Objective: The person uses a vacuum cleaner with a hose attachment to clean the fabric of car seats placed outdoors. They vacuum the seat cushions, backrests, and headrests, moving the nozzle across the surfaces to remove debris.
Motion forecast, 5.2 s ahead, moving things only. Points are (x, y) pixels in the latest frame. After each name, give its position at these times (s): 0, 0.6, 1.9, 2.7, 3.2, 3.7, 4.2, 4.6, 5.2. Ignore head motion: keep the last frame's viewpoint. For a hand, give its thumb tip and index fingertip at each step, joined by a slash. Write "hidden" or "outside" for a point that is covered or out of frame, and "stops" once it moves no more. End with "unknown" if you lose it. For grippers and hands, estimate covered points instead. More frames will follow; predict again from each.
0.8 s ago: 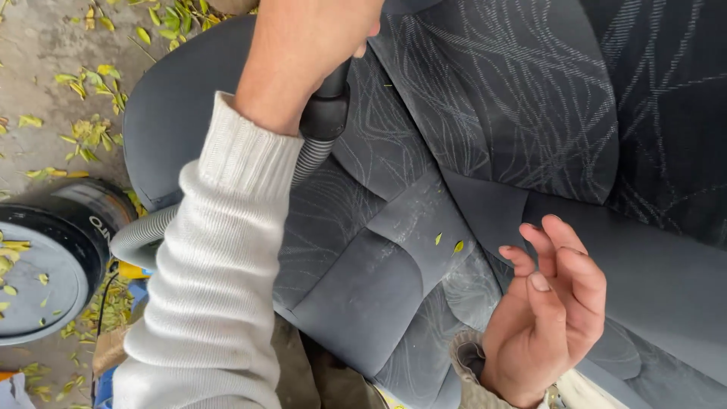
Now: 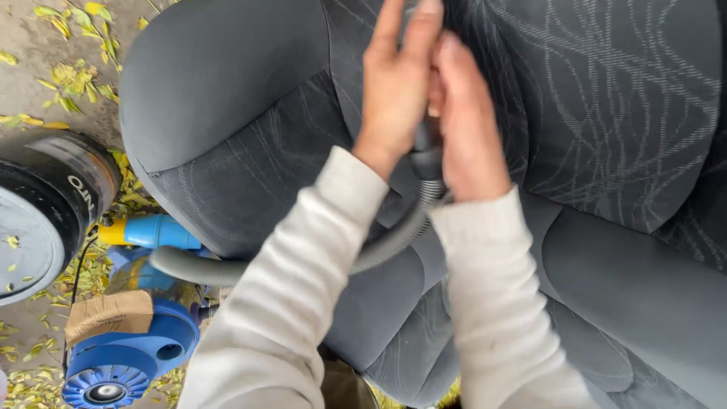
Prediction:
gray vacuum hose with black nozzle: (426, 145) (451, 146) (506, 171) (554, 163) (676, 232) (550, 178) (474, 152) (548, 192) (587, 198)
left hand: (435, 10)/outside (399, 59)/(383, 8) (364, 146)/(367, 105) (361, 142)/(363, 103) (356, 145)/(356, 106) (360, 145)/(360, 105) (363, 144)/(364, 104) (363, 138)/(365, 96) (369, 138)/(369, 96)
right hand: (468, 55)/(437, 43) (477, 12)/(443, 32) (512, 62)/(485, 81) outside outside outside outside/(490, 1) (600, 7)/(551, 40) (685, 47)/(629, 128)

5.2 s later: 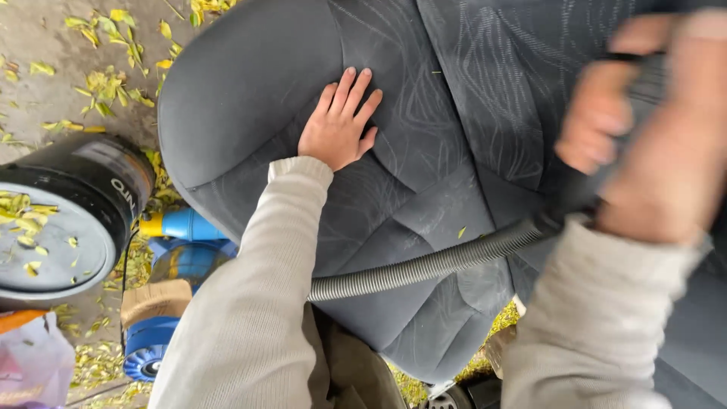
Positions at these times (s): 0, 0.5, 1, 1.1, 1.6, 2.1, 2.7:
gray vacuum hose with black nozzle: (579, 191) (504, 167) (426, 118) (416, 113) (442, 177) (472, 244) (502, 273)
right hand: (668, 57)/(618, 128) (552, 28)/(513, 55) (419, 26)/(407, 41) (411, 28)/(398, 42) (449, 92)/(442, 112) (479, 174)/(477, 190) (540, 209)/(518, 213)

